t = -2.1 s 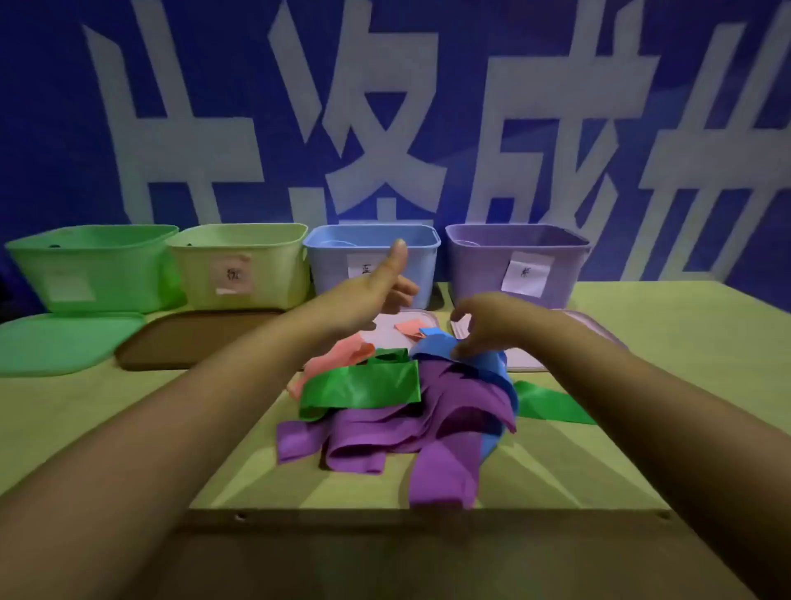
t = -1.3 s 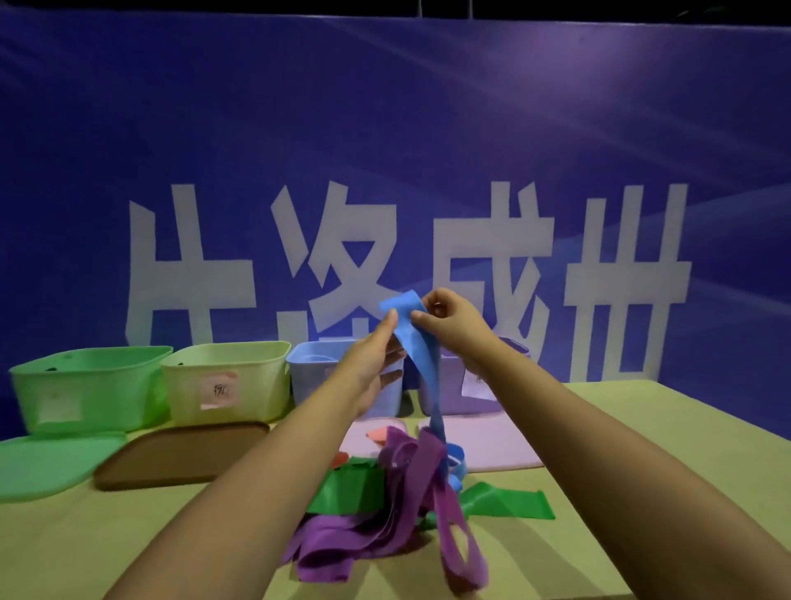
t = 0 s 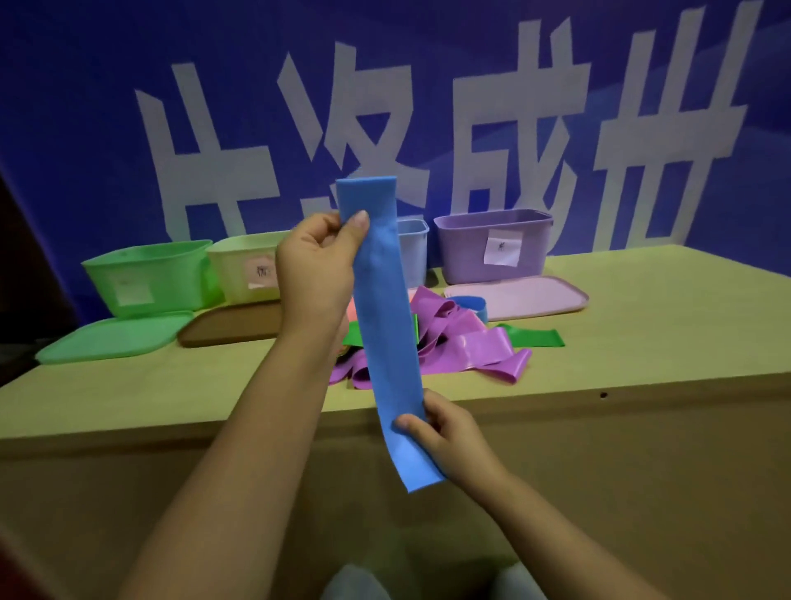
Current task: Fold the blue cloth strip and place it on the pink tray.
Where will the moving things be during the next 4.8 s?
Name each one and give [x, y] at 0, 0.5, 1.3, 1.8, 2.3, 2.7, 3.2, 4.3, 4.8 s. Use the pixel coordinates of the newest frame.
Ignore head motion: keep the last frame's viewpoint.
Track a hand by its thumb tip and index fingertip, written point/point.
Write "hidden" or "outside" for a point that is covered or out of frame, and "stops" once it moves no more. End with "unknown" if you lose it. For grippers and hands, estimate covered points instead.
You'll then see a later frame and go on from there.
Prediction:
blue cloth strip: [387, 334] [388, 331] [408, 344] [419, 350] [397, 355] [391, 361] [393, 385] [421, 363] [418, 358]
blue cloth strip: [467, 306] [467, 306] [485, 271] [471, 234] [408, 346] [419, 351] [427, 349] [428, 369] [422, 367]
left hand: [363, 213]/[368, 217] [372, 255]/[357, 211] [392, 265]/[397, 250] [382, 234]/[406, 248] [385, 243]/[394, 248] [407, 290]/[409, 285] [411, 308]/[423, 303] [397, 287]/[412, 283] [407, 296]/[402, 281]
right hand: [395, 423]/[401, 424] [440, 379]/[421, 348] [494, 256]/[494, 254] [484, 173]/[478, 175] [415, 296]/[415, 297] [437, 259]/[420, 276] [440, 249]/[434, 252] [412, 283]/[415, 282] [413, 284]/[425, 283]

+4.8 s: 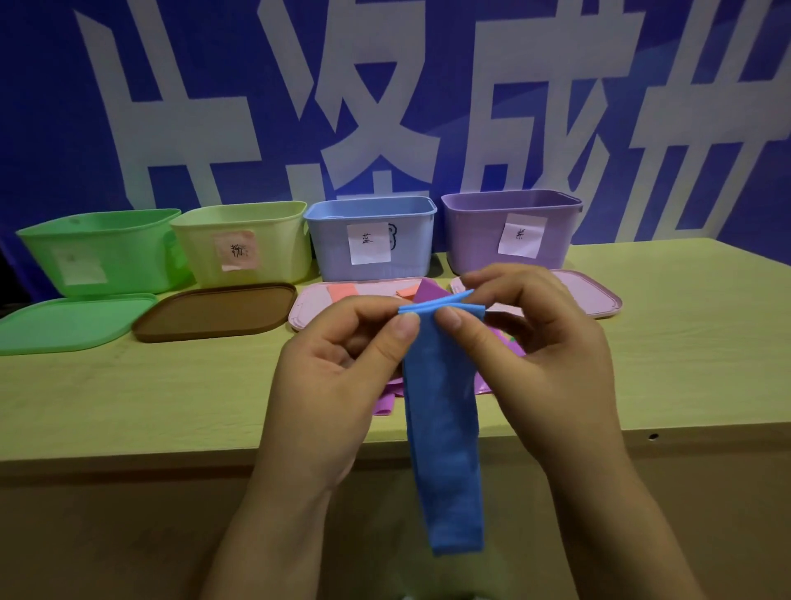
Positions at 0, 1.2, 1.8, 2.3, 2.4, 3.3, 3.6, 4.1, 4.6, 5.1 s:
blue cloth strip: [442, 427] [413, 430] [405, 381] [403, 373] [404, 373] [369, 371] [388, 387] [407, 379] [409, 374] [413, 380]
blue cloth strip: [442, 427] [413, 430] [405, 381] [403, 373] [404, 373] [369, 371] [388, 387] [407, 379] [409, 374] [415, 380]
blue cloth strip: hidden [484, 313] [484, 313] [484, 313] [484, 313] [484, 313] [484, 313] [478, 292] [473, 277] [481, 165]
left hand: [429, 329]/[422, 304] [424, 284]/[448, 263] [388, 231]/[391, 215] [391, 221]/[394, 199] [379, 216]/[383, 196] [345, 220]/[366, 193] [346, 271]/[391, 253] [374, 276]/[416, 257] [374, 274]/[412, 255] [382, 266]/[412, 243]
right hand: [438, 310]/[453, 304] [399, 406]/[404, 380] [421, 378]/[435, 376] [422, 378]/[428, 384] [419, 370]/[434, 382] [384, 466]/[368, 460] [437, 408]/[422, 396] [474, 301]/[477, 293] [474, 257]/[479, 259] [529, 117]/[517, 130]

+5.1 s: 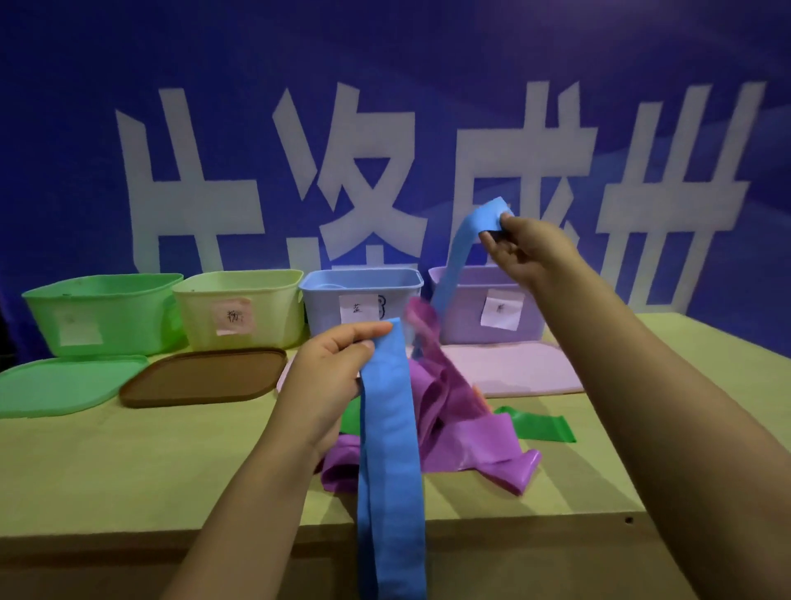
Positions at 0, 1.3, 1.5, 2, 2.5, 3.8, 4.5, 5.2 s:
blue cloth strip: [392, 458] [404, 491] [416, 499] [405, 497] [401, 499] [357, 477] [335, 419] [344, 412]
blue cloth strip: [459, 254] [404, 491] [413, 501] [404, 498] [398, 500] [356, 480] [334, 422] [343, 414]
left hand: [367, 345]/[394, 327] [385, 374]/[397, 345] [374, 375]/[407, 357] [366, 382]/[400, 362] [410, 381]/[404, 362] [372, 341]/[387, 335] [310, 243]/[322, 229] [321, 241]/[336, 230]
right hand: [498, 217]/[489, 226] [425, 374]/[414, 359] [424, 378]/[414, 366] [411, 380]/[412, 383] [405, 381]/[408, 383] [358, 480]/[367, 448] [373, 474]/[361, 465] [373, 463]/[374, 491]

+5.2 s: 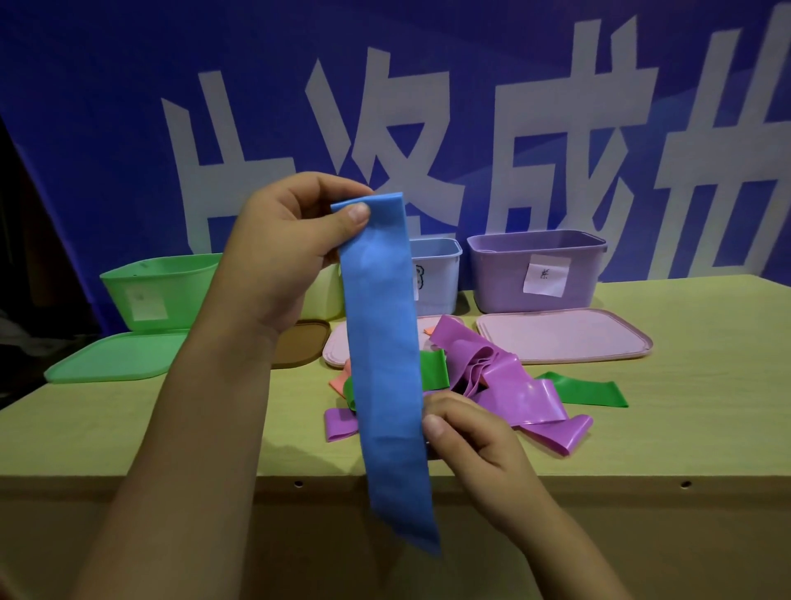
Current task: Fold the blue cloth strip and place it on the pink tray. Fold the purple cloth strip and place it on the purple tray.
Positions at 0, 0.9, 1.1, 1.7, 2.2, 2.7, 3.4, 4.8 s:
blue cloth strip: [387, 369] [382, 371] [375, 349] [374, 316] [395, 249] [406, 299] [400, 324] [462, 312]
blue cloth strip: [387, 369] [382, 371] [375, 349] [374, 316] [395, 249] [406, 299] [400, 324] [462, 312]
purple cloth strip: [525, 401] [525, 401] [525, 401] [525, 401] [525, 401] [525, 401] [525, 401] [531, 230]
left hand: [359, 203]/[373, 190] [356, 196]/[370, 183] [331, 170]/[342, 157] [297, 164]/[302, 159] [271, 250]/[260, 229] [320, 318]/[326, 309] [333, 327]/[334, 325] [515, 180]/[528, 175]
right hand: [417, 418]/[418, 443] [391, 436]/[364, 409] [394, 441]/[378, 432] [423, 419]/[418, 401] [495, 255]/[506, 239] [475, 286]/[485, 287] [475, 318]/[481, 304] [558, 126]/[557, 124]

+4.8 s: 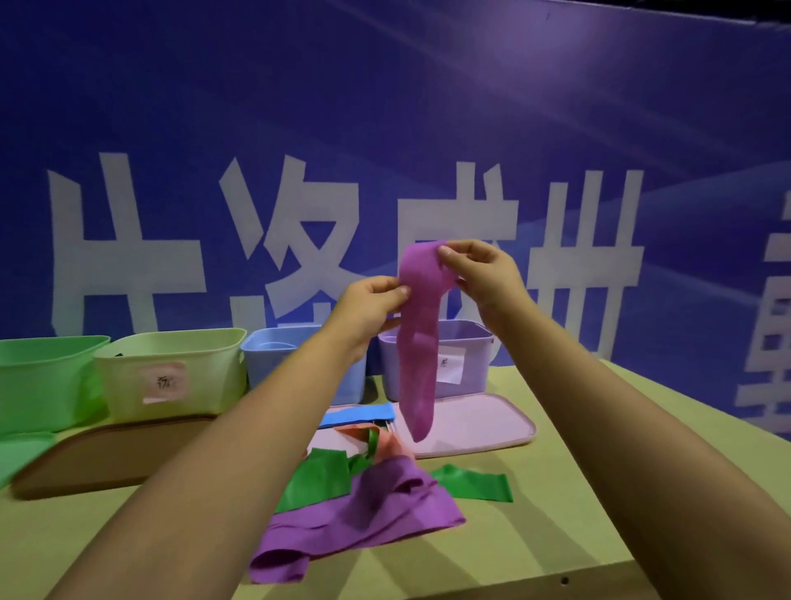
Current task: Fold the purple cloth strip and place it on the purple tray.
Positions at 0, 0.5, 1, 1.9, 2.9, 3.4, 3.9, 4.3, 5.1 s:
purple cloth strip: [419, 336] [379, 415] [327, 509] [298, 517] [335, 497] [385, 517] [324, 526] [348, 546] [360, 549]
left hand: [406, 290]/[416, 287] [369, 320]/[384, 306] [272, 456]/[312, 401] [302, 377]/[304, 354] [305, 404]/[329, 351] [282, 374]/[312, 341] [265, 381]/[326, 375] [355, 429]/[364, 391] [340, 448]/[343, 420]
right hand: [437, 251]/[436, 249] [407, 300]/[394, 279] [348, 406]/[331, 378] [302, 515]/[305, 491] [359, 470]/[359, 471] [394, 478]/[378, 466] [345, 512]/[326, 503] [386, 405]/[365, 402] [390, 432]/[372, 418]

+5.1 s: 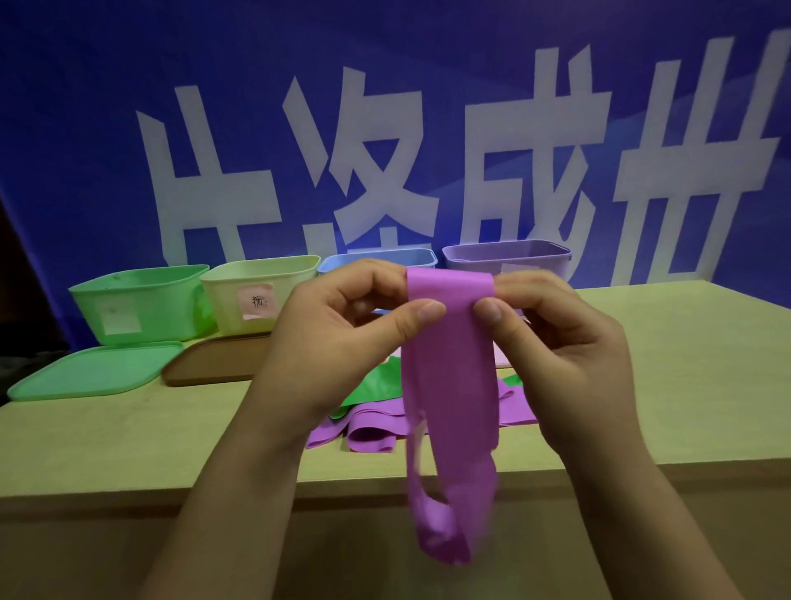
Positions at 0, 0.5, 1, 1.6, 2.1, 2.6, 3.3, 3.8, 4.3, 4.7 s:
purple cloth strip: [452, 408] [452, 429] [445, 409] [443, 414] [401, 378] [387, 381] [364, 364] [348, 340] [346, 351] [343, 355]
left hand: [437, 312]/[436, 292] [437, 299]/[407, 282] [434, 274]/[435, 270] [428, 281]/[430, 258] [379, 229]/[370, 202] [367, 234]/[388, 208] [347, 205]/[359, 180] [310, 172]/[315, 145] [298, 196]/[305, 185] [274, 181]/[274, 159]
right hand: [484, 301]/[462, 292] [474, 293]/[471, 276] [454, 318]/[487, 283] [444, 336]/[476, 316] [413, 457]/[425, 453] [403, 453]/[403, 458] [372, 521]/[378, 502] [382, 505]/[394, 514] [389, 496]/[408, 516] [399, 503]/[417, 512]

